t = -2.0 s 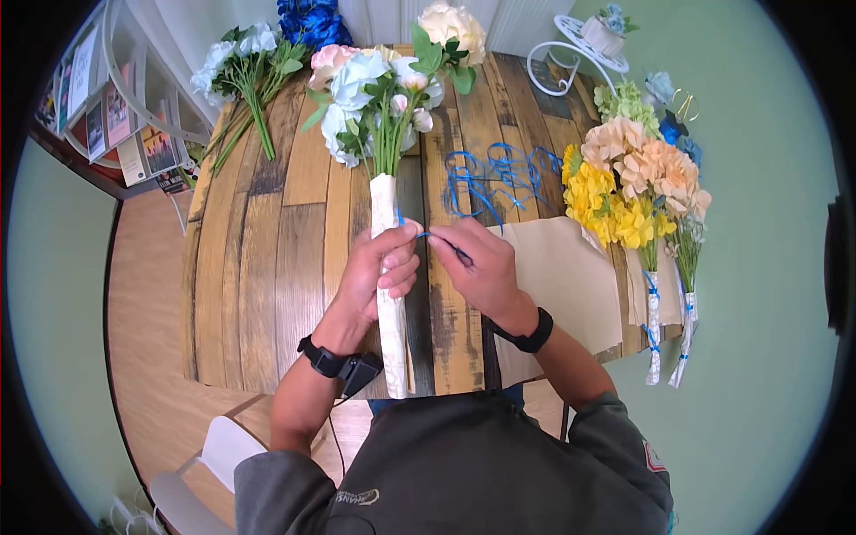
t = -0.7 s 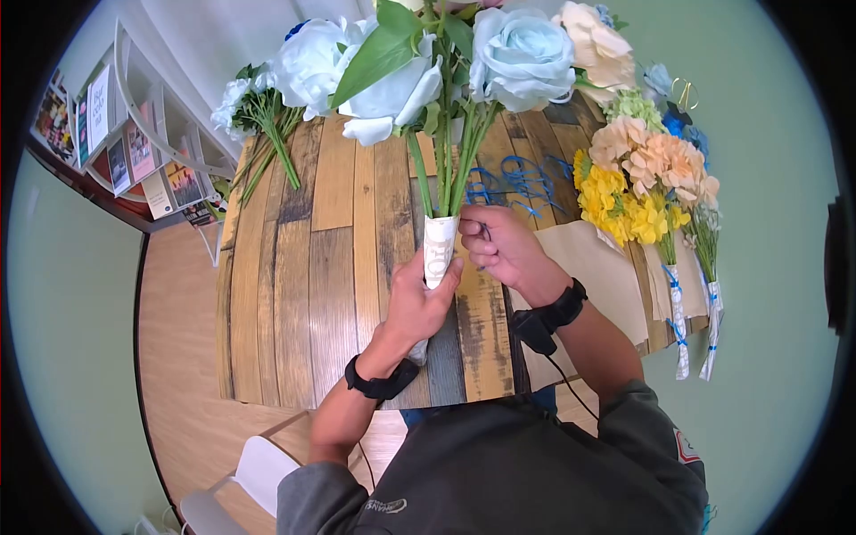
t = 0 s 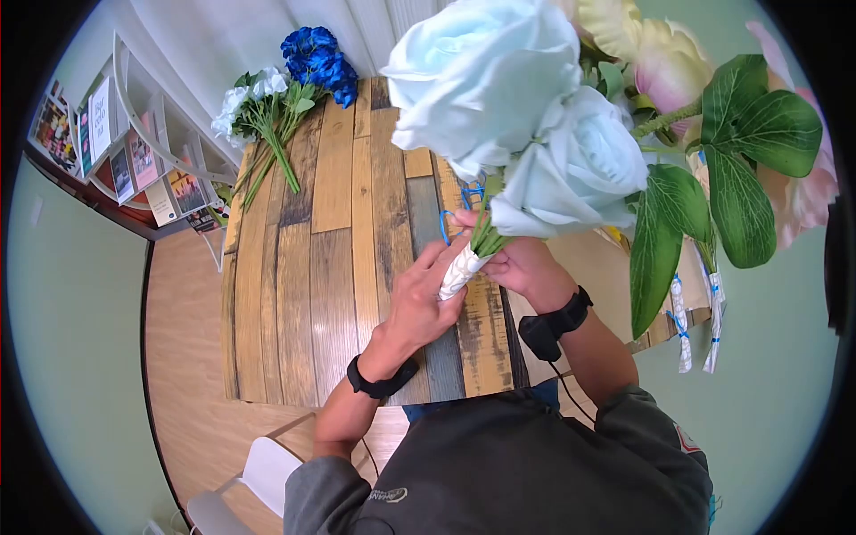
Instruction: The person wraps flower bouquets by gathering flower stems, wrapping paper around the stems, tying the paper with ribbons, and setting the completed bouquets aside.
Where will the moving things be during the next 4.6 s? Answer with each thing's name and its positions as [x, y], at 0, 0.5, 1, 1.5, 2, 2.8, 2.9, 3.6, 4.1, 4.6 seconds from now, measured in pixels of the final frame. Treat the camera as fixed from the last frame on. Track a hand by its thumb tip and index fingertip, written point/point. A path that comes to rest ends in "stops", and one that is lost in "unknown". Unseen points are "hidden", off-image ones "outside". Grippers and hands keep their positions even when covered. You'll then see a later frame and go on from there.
paper-wrapped pastel rose bouquet: [542, 181] [562, 195] [584, 245] [570, 244] [563, 209] [530, 202] [535, 203] [532, 194] [498, 175] [484, 171]
thin blue ribbon: [445, 225] [453, 239] [469, 251] [478, 233] [495, 278] [466, 261] [464, 262] [461, 261] [451, 254] [463, 250]
left hand: [456, 283]/[467, 235] [450, 278]/[463, 244] [454, 291]/[467, 267] [453, 294]/[473, 244] [451, 283]/[456, 234] [435, 269]/[437, 236] [436, 268]/[436, 237] [437, 267]/[434, 252] [437, 271]/[428, 232] [437, 266]/[435, 222]
right hand: [478, 212]/[461, 216] [486, 223]/[470, 229] [511, 243]/[495, 247] [493, 258]/[479, 261] [484, 281]/[489, 272] [446, 219]/[468, 217] [444, 213]/[467, 213] [445, 219]/[469, 232] [460, 246]/[469, 258] [491, 236]/[493, 247]

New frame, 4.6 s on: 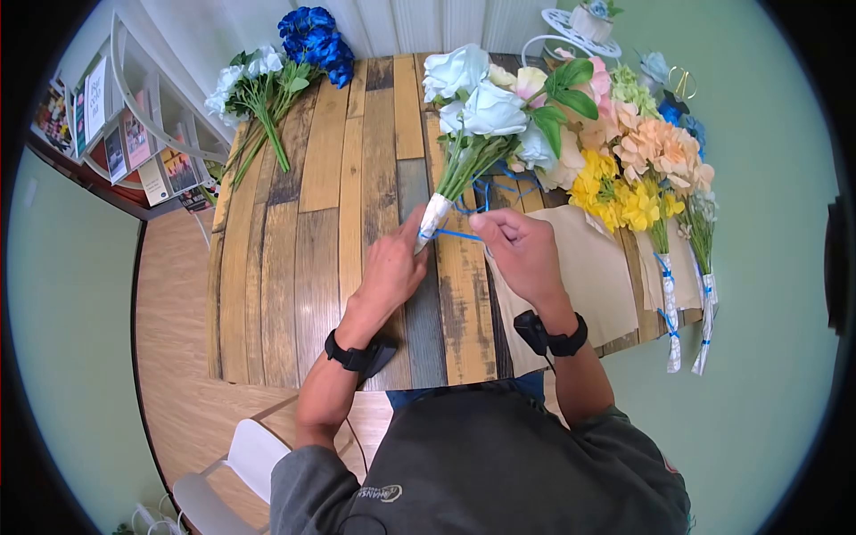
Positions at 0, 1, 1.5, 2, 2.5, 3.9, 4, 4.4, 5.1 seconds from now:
paper-wrapped pastel rose bouquet: [475, 154] [476, 152] [471, 146] [464, 108] [474, 96] [465, 91] [466, 91] [469, 101] [475, 114]
thin blue ribbon: [449, 233] [420, 235] [409, 240] [400, 247] [432, 225] [441, 209] [440, 209] [454, 211] [479, 217]
left hand: [423, 249]/[422, 203] [421, 253]/[422, 203] [426, 250]/[429, 220] [435, 244]/[431, 227] [436, 226]/[438, 198] [445, 216]/[440, 207] [444, 211]/[441, 205] [436, 197]/[450, 200] [444, 206]/[453, 212]
right hand: [477, 219]/[480, 231] [427, 249]/[437, 248] [448, 221]/[449, 199] [430, 231]/[420, 224] [466, 230]/[466, 203] [482, 235]/[481, 226] [481, 237]/[481, 229] [490, 241]/[487, 227] [518, 236]/[517, 236]

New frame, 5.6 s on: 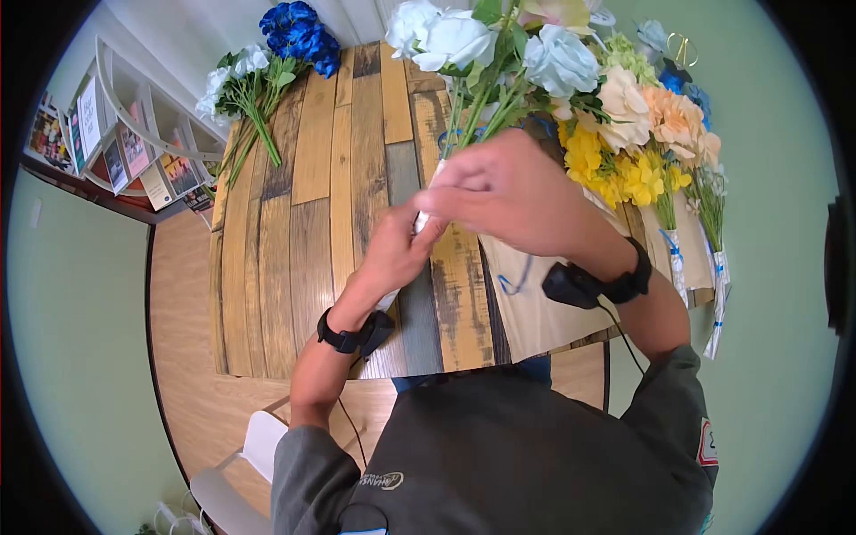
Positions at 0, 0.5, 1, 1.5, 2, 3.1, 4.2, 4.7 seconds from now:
paper-wrapped pastel rose bouquet: [481, 104] [479, 85] [476, 121] [473, 117] [478, 117] [511, 134] [466, 110] [477, 116]
thin blue ribbon: [511, 282] [381, 197] [407, 195] [447, 188] [445, 194] [393, 188] [400, 196] [403, 197]
left hand: [443, 219]/[438, 209] [451, 208]/[464, 215] [448, 205]/[467, 204] [441, 200]/[465, 202] [447, 202]/[466, 207] [470, 229]/[467, 243] [431, 198]/[458, 198] [439, 203]/[463, 201]
right hand: [424, 203]/[435, 211] [439, 132]/[450, 133] [469, 226]/[466, 232] [477, 229]/[477, 234] [477, 216]/[483, 200] [410, 205]/[423, 203] [457, 222]/[455, 226] [458, 225]/[457, 231]

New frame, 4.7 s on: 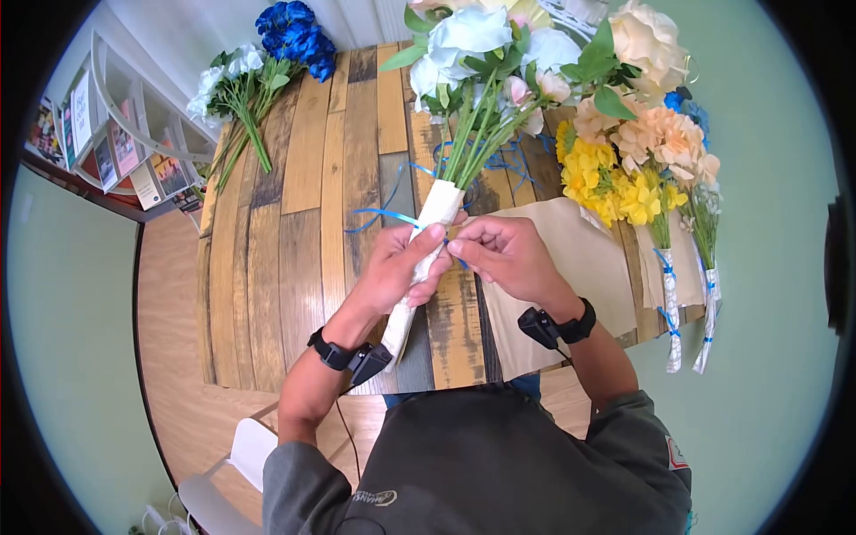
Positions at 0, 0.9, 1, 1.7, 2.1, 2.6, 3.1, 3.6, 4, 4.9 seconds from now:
paper-wrapped pastel rose bouquet: [479, 134] [520, 166] [531, 172] [552, 213] [568, 228] [579, 240] [592, 271] [599, 288] [589, 247] [543, 187]
thin blue ribbon: [399, 217] [422, 241] [430, 247] [445, 273] [448, 286] [446, 291] [445, 304] [471, 321] [463, 313] [468, 295]
left hand: [436, 225]/[460, 222] [471, 256]/[482, 273] [477, 265]/[483, 289] [492, 296]/[483, 330] [494, 317]/[476, 345] [492, 332]/[478, 350] [491, 359]/[479, 369] [483, 376]/[464, 378] [478, 343]/[476, 341] [460, 290]/[466, 297]
right hand: [455, 248]/[453, 254] [483, 277]/[491, 282] [489, 284]/[496, 289] [500, 316]/[507, 320] [501, 329]/[508, 331] [497, 345]/[506, 344] [503, 311]/[498, 273] [469, 307]/[464, 306] [491, 307]/[491, 296] [487, 317]/[483, 321]

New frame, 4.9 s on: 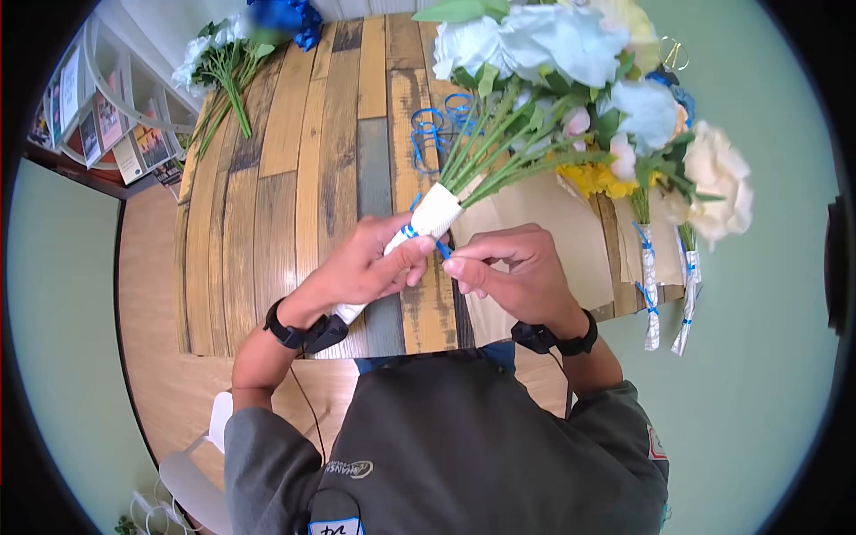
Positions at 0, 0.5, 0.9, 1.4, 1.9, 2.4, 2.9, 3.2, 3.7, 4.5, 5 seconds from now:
paper-wrapped pastel rose bouquet: [515, 140] [544, 162] [540, 136] [448, 107] [446, 117] [452, 132] [494, 144] [506, 184] [500, 187] [533, 228] [556, 236]
thin blue ribbon: [436, 245] [410, 204] [388, 171] [383, 186] [404, 211] [390, 214] [406, 228] [416, 243] [408, 253] [408, 269] [427, 279]
left hand: [428, 239]/[435, 250] [449, 265]/[453, 255] [435, 229]/[446, 252] [401, 191]/[431, 207] [394, 194]/[429, 212] [404, 214]/[420, 244] [427, 236]/[434, 265] [432, 254]/[424, 289] [416, 279]/[406, 286] [417, 315]/[413, 321] [419, 329]/[415, 320]
right hand: [454, 266]/[451, 271] [427, 253]/[426, 265] [307, 47]/[322, 83] [427, 231]/[429, 225] [422, 226]/[418, 232] [430, 245]/[430, 254] [451, 272]/[452, 284] [445, 287]/[444, 294] [433, 291]/[434, 298] [399, 270]/[378, 217] [432, 273]/[428, 265]

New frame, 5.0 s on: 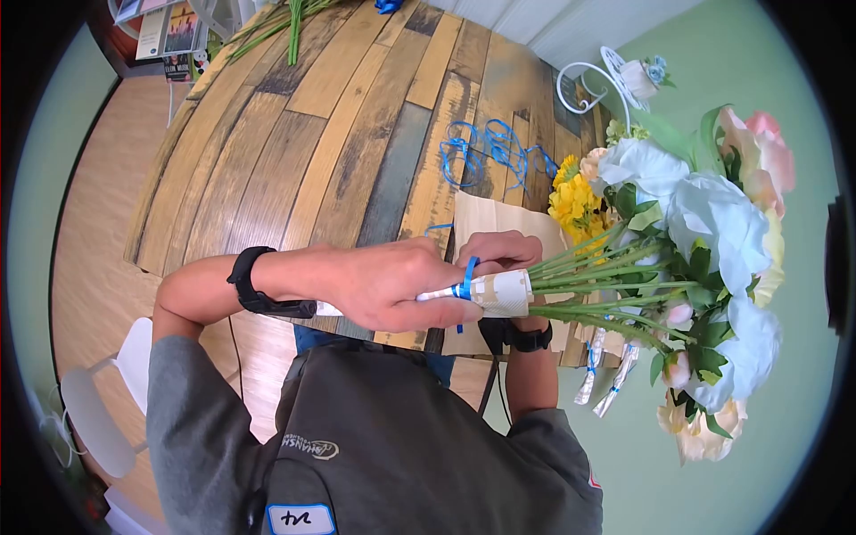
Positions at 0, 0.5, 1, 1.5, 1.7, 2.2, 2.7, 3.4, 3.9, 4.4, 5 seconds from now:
paper-wrapped pastel rose bouquet: [605, 281] [605, 254] [603, 215] [615, 227] [624, 233] [628, 241] [629, 249] [615, 276] [572, 210] [581, 189] [580, 176]
thin blue ribbon: [467, 278] [457, 262] [465, 246] [533, 257] [547, 264] [560, 274] [568, 284] [558, 293] hidden hidden hidden
left hand: [463, 322]/[447, 313] [471, 298]/[465, 291] [477, 272]/[467, 265] [536, 271]/[519, 264] [547, 270]/[532, 269] [565, 273]/[549, 276] [564, 286]/[554, 278] [536, 299]/[545, 283] [421, 255]/[440, 238] [456, 260]/[461, 243] [450, 236]/[466, 224]
right hand: [465, 273]/[460, 265] [473, 271]/[472, 265] [482, 285]/[474, 287] [552, 285]/[540, 293] [562, 297]/[546, 299] [567, 310]/[553, 312] [578, 321]/[563, 326] [580, 319]/[561, 322] [581, 287]/[559, 301] [486, 110]/[464, 147] [374, 28]/[364, 68]

